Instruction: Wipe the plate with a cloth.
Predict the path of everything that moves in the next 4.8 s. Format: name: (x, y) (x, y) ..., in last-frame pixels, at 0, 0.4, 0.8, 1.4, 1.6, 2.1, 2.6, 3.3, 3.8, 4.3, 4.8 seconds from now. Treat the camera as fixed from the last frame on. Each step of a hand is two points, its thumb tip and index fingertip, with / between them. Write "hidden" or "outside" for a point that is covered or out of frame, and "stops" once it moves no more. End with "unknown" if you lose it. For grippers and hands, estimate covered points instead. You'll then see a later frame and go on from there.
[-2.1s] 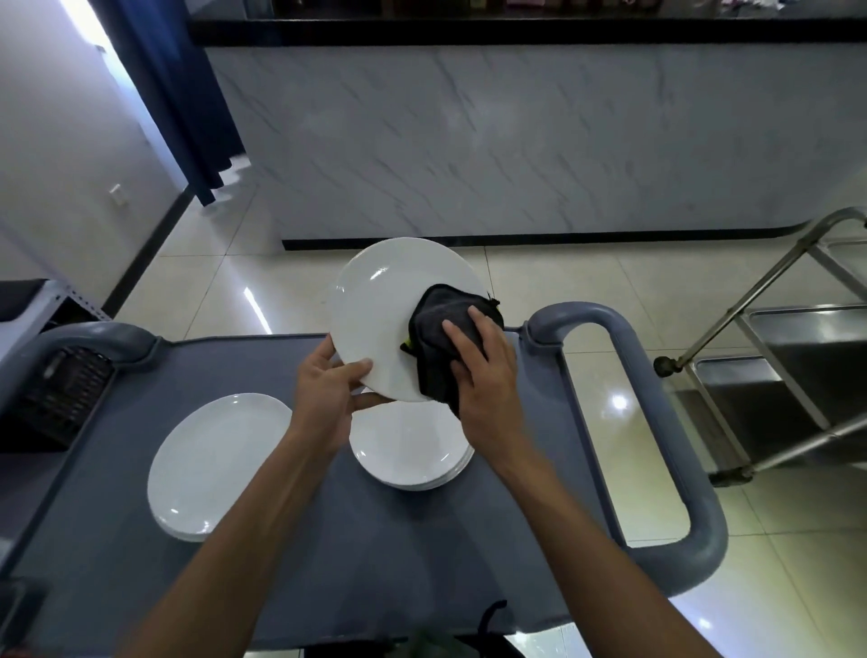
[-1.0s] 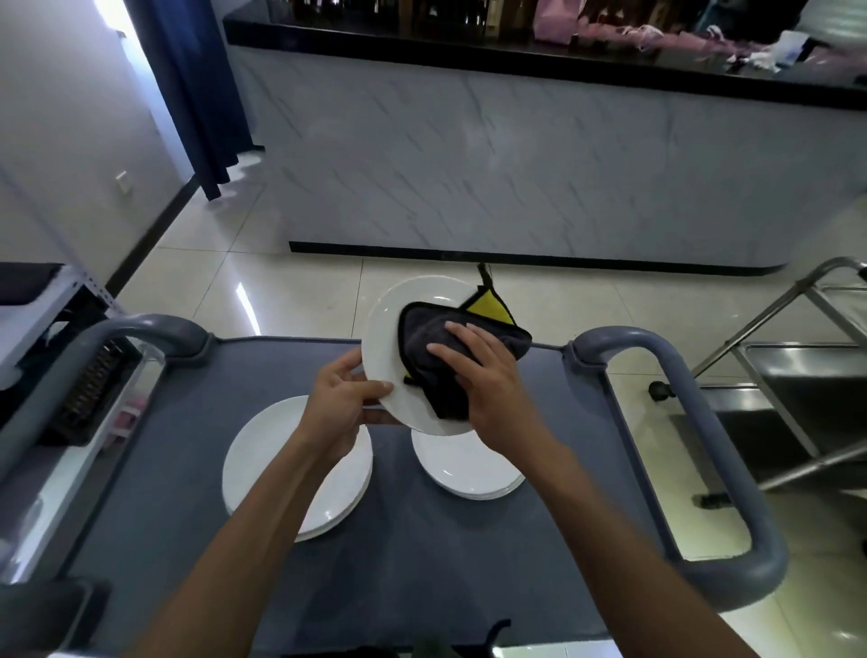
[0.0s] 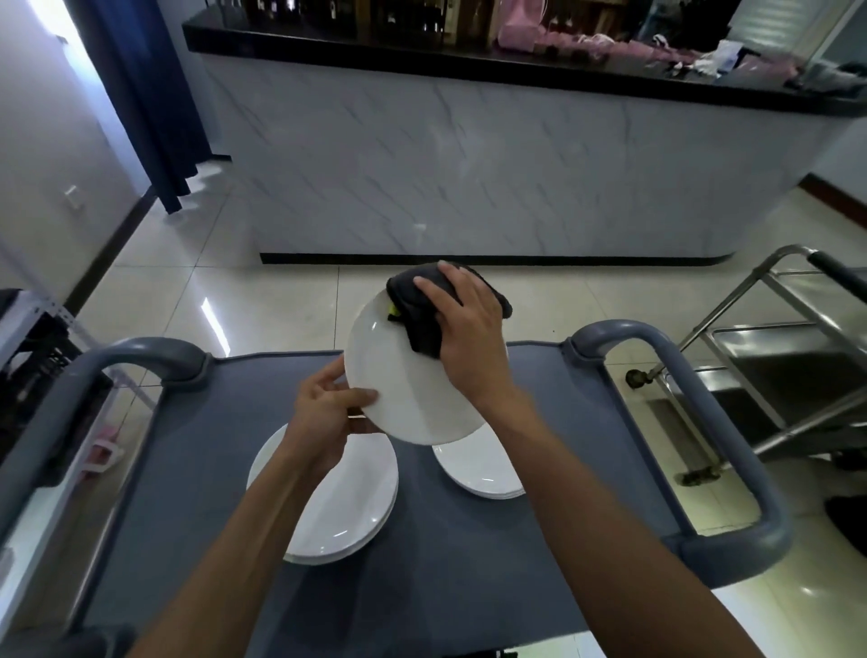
white round plate: (424, 364) (384, 327) (375, 319) (388, 343) (415, 370) (418, 389) (407, 358) (408, 335) (495, 360) (533, 369) (540, 379)
dark gray and yellow cloth: (438, 305) (434, 322) (397, 366) (423, 315) (414, 308) (392, 347) (435, 313) (464, 361) (537, 332) (560, 325) (575, 345)
left hand: (376, 399)/(378, 357) (347, 376)/(341, 332) (337, 366)/(332, 328) (343, 385)/(344, 339) (362, 398)/(369, 357) (360, 404)/(371, 368) (354, 394)/(356, 346) (365, 378)/(363, 335) (441, 377)/(456, 338) (477, 372)/(503, 329) (479, 376)/(484, 366)
right hand: (445, 316)/(426, 279) (455, 341)/(444, 302) (388, 391)/(382, 350) (435, 334)/(421, 296) (421, 311)/(405, 274) (381, 370)/(364, 331) (452, 312)/(440, 272) (471, 364)/(496, 323) (546, 339)/(548, 294) (566, 326)/(567, 271) (590, 344)/(586, 307)

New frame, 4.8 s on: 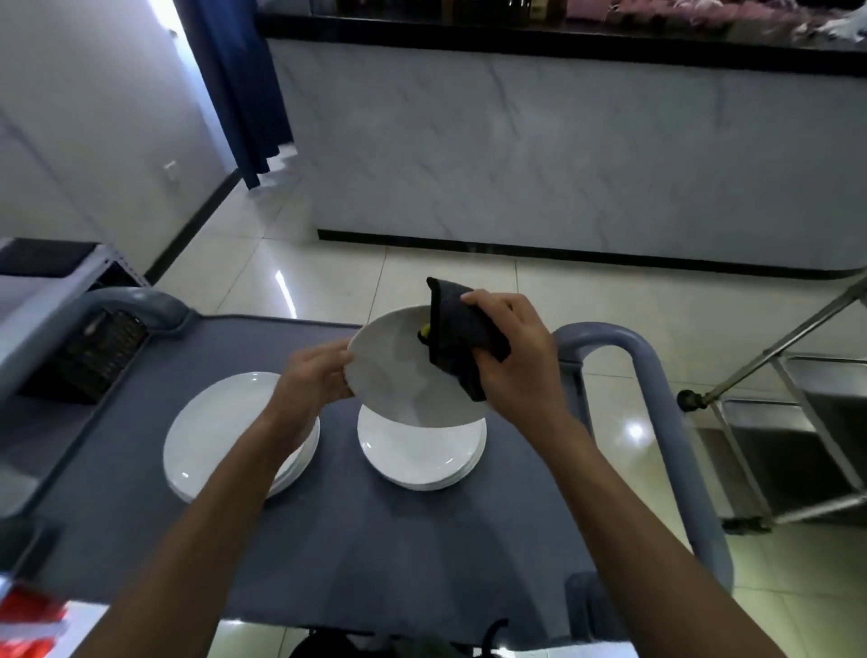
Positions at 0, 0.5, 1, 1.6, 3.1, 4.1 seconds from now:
white round plate: (420, 366) (421, 389) (425, 399) (412, 389) (457, 431) (412, 354)
dark gray and yellow cloth: (461, 335) (465, 363) (470, 393) (457, 421) (447, 371) (459, 370)
left hand: (355, 354)/(373, 346) (356, 390)/(382, 439) (391, 396)/(402, 423) (356, 390)/(367, 379) (425, 404)/(435, 384) (364, 368)/(376, 343)
right hand: (483, 336)/(473, 293) (491, 366)/(477, 332) (487, 389)/(479, 375) (483, 431)/(454, 401) (435, 355)/(438, 318) (463, 366)/(475, 319)

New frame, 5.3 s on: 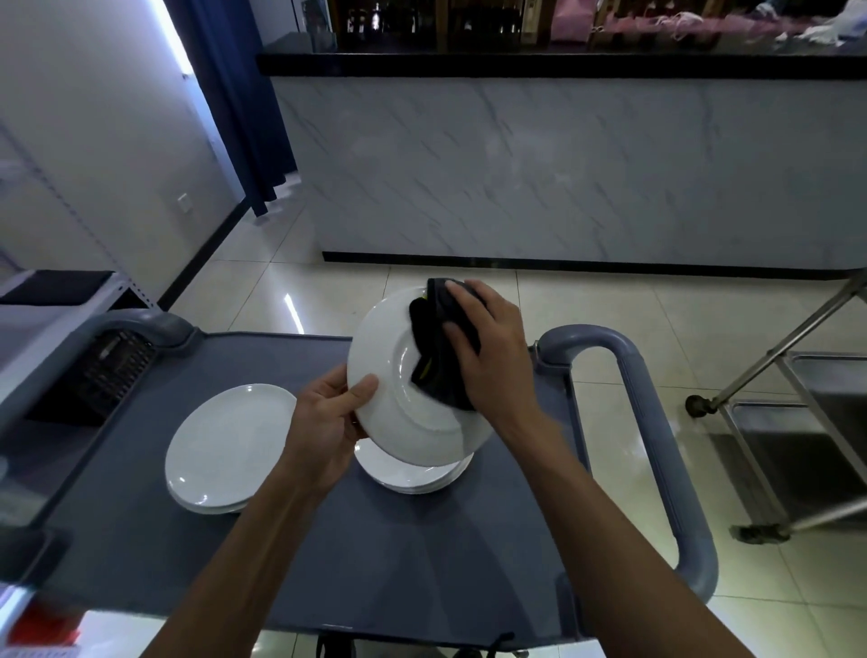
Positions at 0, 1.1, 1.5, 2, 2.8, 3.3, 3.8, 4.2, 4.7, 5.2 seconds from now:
white round plate: (421, 376) (363, 349) (382, 357) (403, 384) (411, 425) stops
dark gray and yellow cloth: (444, 342) (418, 387) (436, 388) (470, 427) (475, 475) (472, 494) (413, 476) (313, 456) (219, 431) (205, 436)
left hand: (372, 380)/(386, 365) (310, 344)/(322, 333) (350, 356)/(353, 354) (382, 410)/(397, 407) (394, 481)/(411, 471) (399, 498)/(409, 480) (360, 482)/(365, 467) (241, 460)/(243, 442) (197, 450)/(186, 432) (202, 449)/(185, 436)
right hand: (453, 323)/(454, 283) (433, 376)/(440, 343) (450, 385)/(455, 350) (484, 426)/(494, 389) (486, 470)/(488, 433) (483, 487)/(482, 452) (423, 470)/(419, 434) (322, 448)/(315, 413) (229, 423)/(220, 394) (213, 433)/(204, 409)

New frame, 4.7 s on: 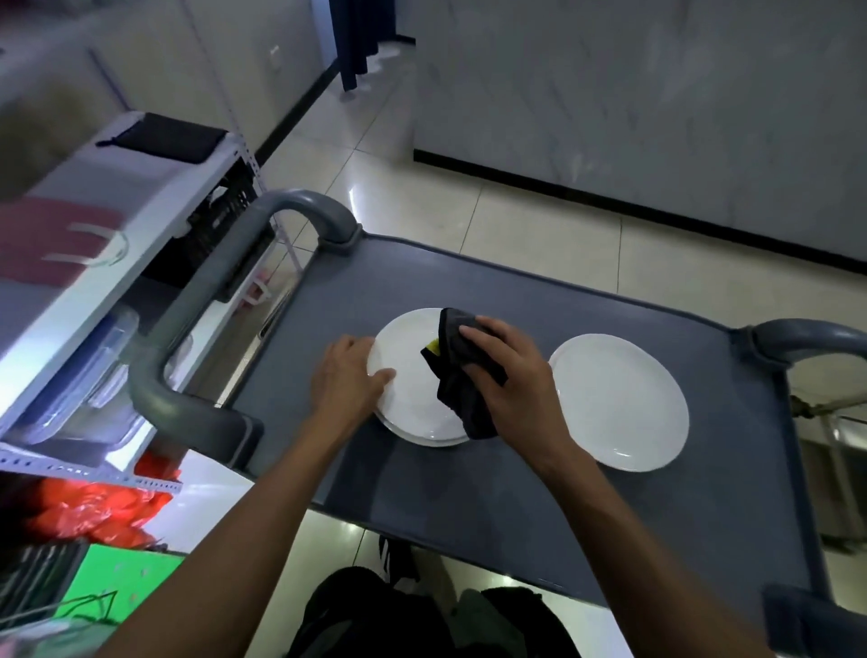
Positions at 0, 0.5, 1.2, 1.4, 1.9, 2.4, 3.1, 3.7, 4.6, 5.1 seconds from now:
white round plate: (433, 373) (437, 374) (434, 374) (434, 375) (431, 380) (508, 373) (714, 420) (743, 398) (810, 464) (770, 430)
dark gray and yellow cloth: (463, 370) (426, 366) (433, 367) (432, 368) (431, 371) (501, 356) (753, 388) (754, 471) (839, 408) (783, 453)
left hand: (390, 371)/(374, 347) (394, 370)/(373, 351) (384, 371)/(369, 360) (382, 366)/(369, 359) (377, 390)/(392, 363) (450, 387)/(467, 362) (635, 443)/(651, 409) (672, 435)/(667, 397) (710, 469)/(731, 433) (679, 457)/(689, 415)
right hand: (474, 364)/(467, 329) (435, 365)/(426, 336) (429, 386)/(429, 345) (431, 387)/(430, 346) (434, 388)/(426, 351) (495, 387)/(484, 342) (741, 410)/(741, 354) (726, 493)/(742, 442) (834, 418)/(859, 357) (769, 476)/(762, 426)

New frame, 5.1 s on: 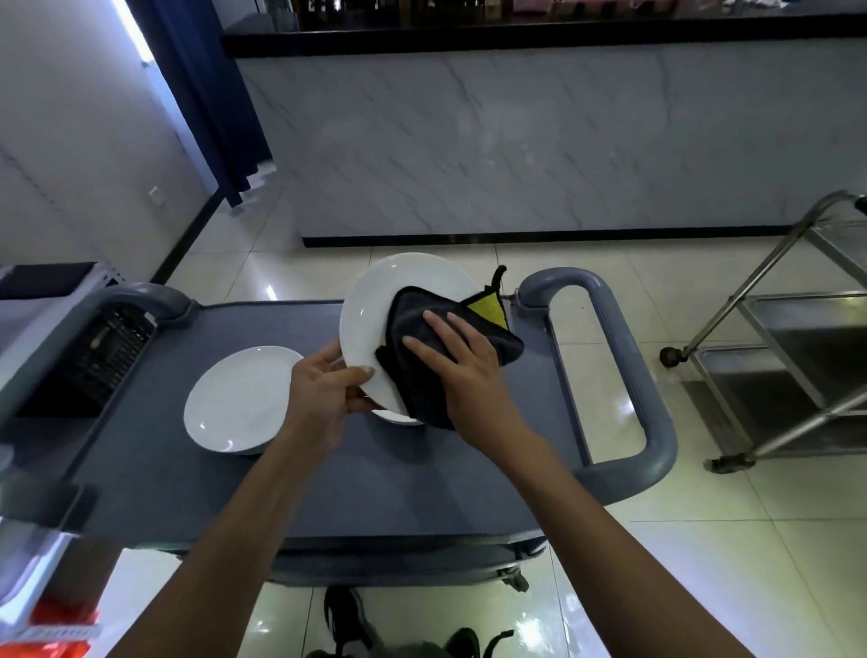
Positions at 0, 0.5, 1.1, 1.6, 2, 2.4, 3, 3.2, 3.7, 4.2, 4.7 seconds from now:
white round plate: (416, 335) (411, 326) (440, 370) (398, 342) (409, 336) (453, 373) (419, 348) (409, 334) (411, 330) (422, 336) (432, 367)
dark gray and yellow cloth: (440, 350) (459, 358) (434, 313) (418, 350) (440, 366) (420, 328) (458, 323) (460, 338) (440, 375) (468, 345) (467, 332)
left hand: (370, 375)/(374, 345) (370, 374)/(374, 346) (381, 397)/(390, 368) (355, 387)/(360, 357) (366, 381)/(370, 345) (390, 398)/(400, 371) (373, 390)/(377, 356) (370, 382)/(372, 351) (377, 377)/(376, 342) (375, 378)/(376, 340) (376, 399)/(386, 364)
right hand: (445, 371)/(413, 335) (475, 364)/(471, 325) (446, 314)/(427, 274) (421, 364)/(391, 335) (440, 385)/(416, 344) (411, 337)/(390, 303) (474, 317)/(457, 282) (481, 336)/(473, 300) (434, 383)/(437, 345) (479, 350)/(469, 311) (481, 325)/(469, 286)

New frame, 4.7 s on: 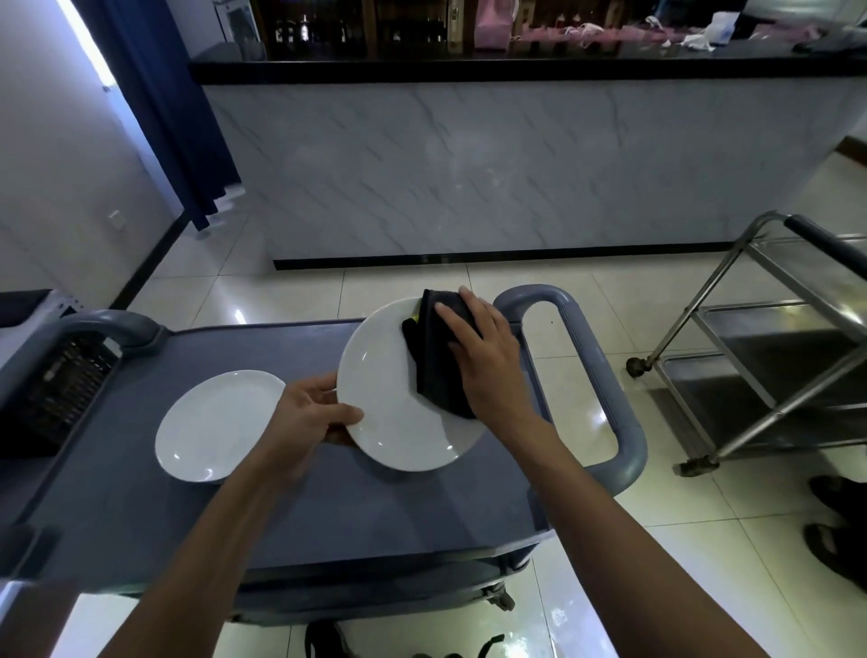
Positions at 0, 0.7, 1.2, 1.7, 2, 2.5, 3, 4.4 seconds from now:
white round plate: (413, 384) (418, 396) (415, 371) (407, 371) (392, 370) (389, 346) (409, 359) (430, 387)
dark gray and yellow cloth: (446, 349) (459, 371) (459, 349) (453, 354) (448, 362) (447, 385) (426, 385) (439, 359)
left hand: (359, 417)/(368, 383) (364, 413)/(376, 378) (329, 358)/(368, 371) (357, 379)/(372, 424) (352, 377)/(383, 386) (331, 360)/(344, 343) (374, 373)/(374, 341) (399, 384)/(404, 353)
right hand: (459, 341)/(446, 304) (474, 361)/(467, 314) (481, 346)/(479, 308) (473, 344)/(468, 325) (459, 357)/(455, 339) (463, 380)/(442, 354) (440, 375)/(423, 342) (433, 347)/(433, 307)

